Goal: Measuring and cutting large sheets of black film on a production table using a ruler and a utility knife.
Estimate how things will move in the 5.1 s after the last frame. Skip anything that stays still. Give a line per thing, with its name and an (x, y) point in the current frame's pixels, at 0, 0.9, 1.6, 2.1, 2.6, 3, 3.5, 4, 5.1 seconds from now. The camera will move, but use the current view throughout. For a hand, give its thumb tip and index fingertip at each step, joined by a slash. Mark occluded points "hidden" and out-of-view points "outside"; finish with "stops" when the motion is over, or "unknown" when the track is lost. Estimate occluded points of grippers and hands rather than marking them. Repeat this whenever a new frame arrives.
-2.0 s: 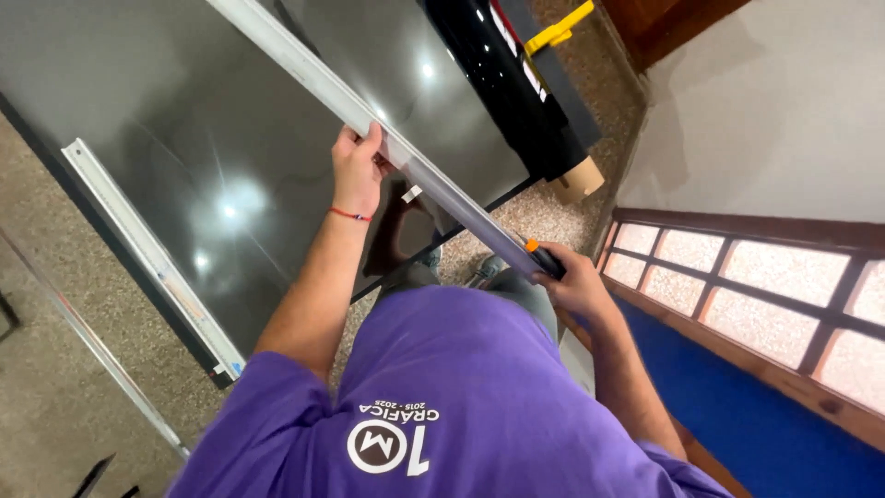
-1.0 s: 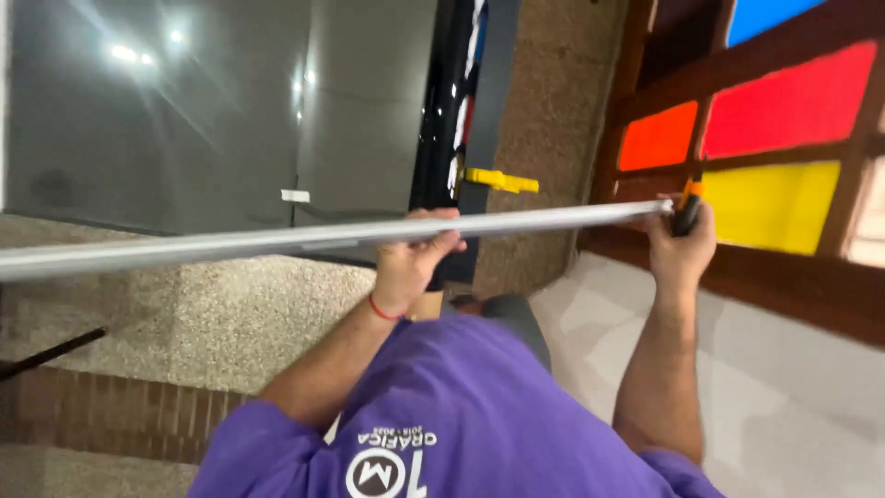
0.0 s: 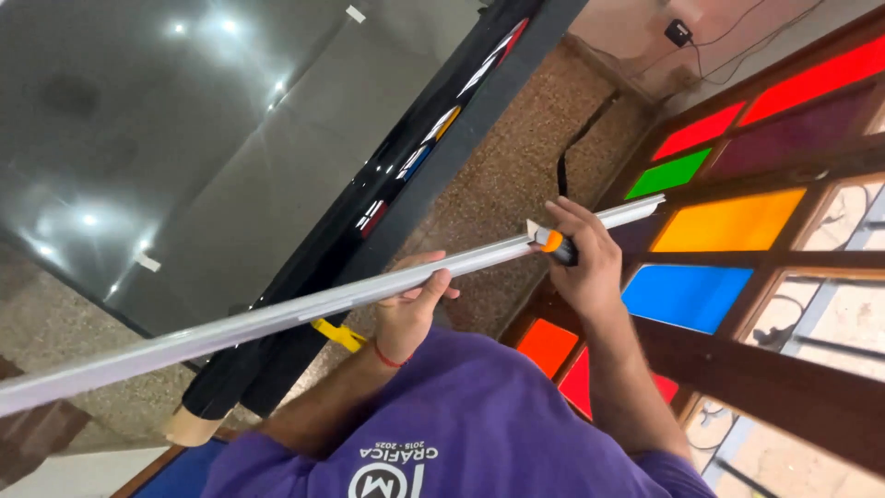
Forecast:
long aluminum ruler: (362, 293) (451, 62) outside outside outside outside outside outside outside
black and orange utility knife: (556, 245) outside outside outside outside outside outside outside outside
roll of glossy black film: (387, 180) (387, 180) (436, 178) (427, 152) (427, 141) (440, 128) (462, 121) stops
left hand: (444, 270)/(438, 252) (512, 11)/(502, 32) (512, 68)/(473, 17) (490, 49)/outside (472, 56)/(444, 13) (481, 57)/(451, 17) (390, 21)/(349, 42) (402, 36)/(365, 66) (402, 38)/(368, 65)
right hand: (532, 231)/(556, 229) outside outside outside outside outside outside outside outside

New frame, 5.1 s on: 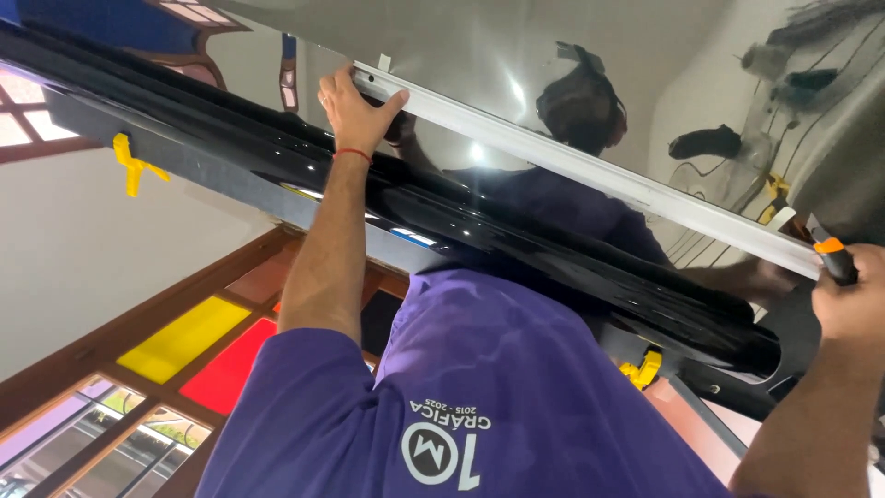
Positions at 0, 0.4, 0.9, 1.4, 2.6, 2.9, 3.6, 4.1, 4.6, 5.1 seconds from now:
long aluminum ruler: (615, 180) (617, 183) (614, 180) (622, 173) (642, 179) (622, 164) (596, 164) (602, 163) (626, 165) (648, 167)
black and orange utility knife: (834, 256) (836, 257) (833, 255) (852, 250) (780, 186) (503, 83) (411, 63) (455, 77) (571, 124) (631, 145)
left hand: (406, 95)/(352, 66) (403, 94)/(351, 66) (402, 92)/(351, 65) (426, 85)/(353, 53) (508, 124)/(417, 82) (518, 125)/(421, 80) (527, 121)/(436, 72) (519, 120)/(430, 76) (519, 127)/(421, 79) (522, 126)/(473, 105)
right hand: (826, 267)/(829, 257) (829, 258)/(831, 255) (828, 262)/(827, 253) (825, 248)/(853, 249) (767, 210)/(795, 171) (523, 105)/(504, 66) (433, 75)/(415, 50) (480, 92)/(461, 72) (597, 141)/(570, 112) (652, 162)/(630, 133)

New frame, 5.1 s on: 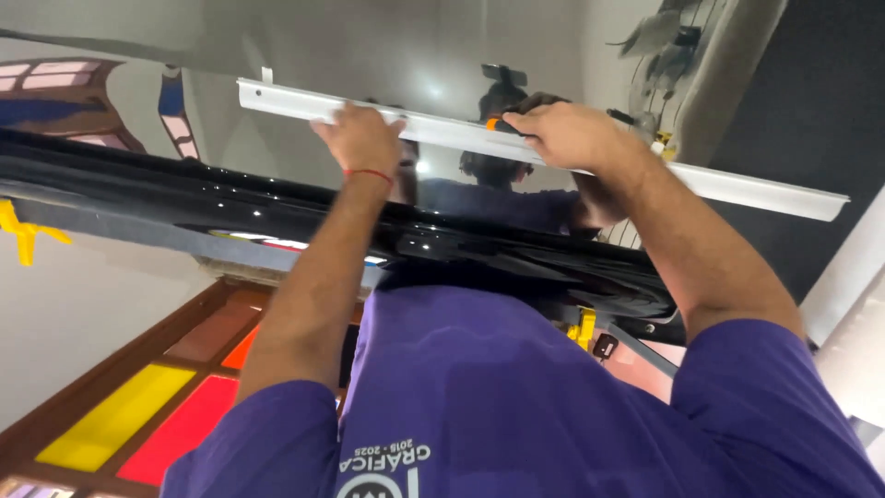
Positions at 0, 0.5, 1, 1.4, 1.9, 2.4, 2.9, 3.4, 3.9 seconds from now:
long aluminum ruler: (532, 147) (533, 153) (523, 155) (525, 153) (544, 154) (555, 155) (564, 168) stops
black and orange utility knife: (505, 126) (501, 129) (584, 145) (593, 155) (546, 136) (647, 126) (680, 162) (677, 167) (660, 166)
left hand: (412, 129)/(360, 117) (493, 150)/(403, 127) (491, 150)/(400, 129) (489, 150)/(421, 130) (559, 154)/(556, 145) (628, 143)/(644, 120) (663, 164)/(685, 153) (665, 165)/(684, 162) (638, 159)/(627, 170)
right hand: (525, 138)/(502, 116) (528, 147)/(503, 124) (611, 159)/(588, 136) (580, 188)/(604, 143) (568, 180)/(614, 165) (574, 161)/(642, 168) (565, 163)/(659, 161) (564, 166)/(656, 163) (567, 169)/(627, 175)

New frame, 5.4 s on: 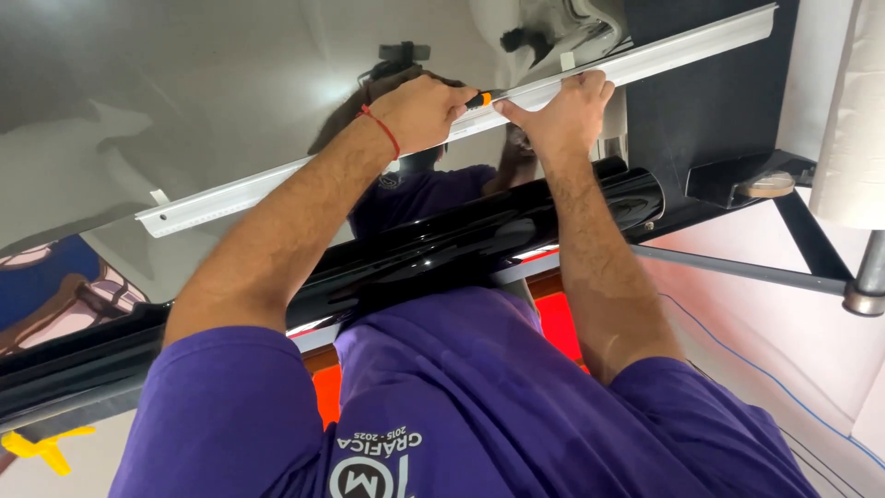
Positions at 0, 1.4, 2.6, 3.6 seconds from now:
black and orange utility knife: (477, 100) (394, 125) (345, 73) (448, 65)
large black film sheet: (263, 83) (263, 83) (237, 95) (245, 94)
left hand: (454, 105)/(472, 112) (368, 133)/(394, 125) (356, 100)/(317, 80) (442, 93)/(424, 58)

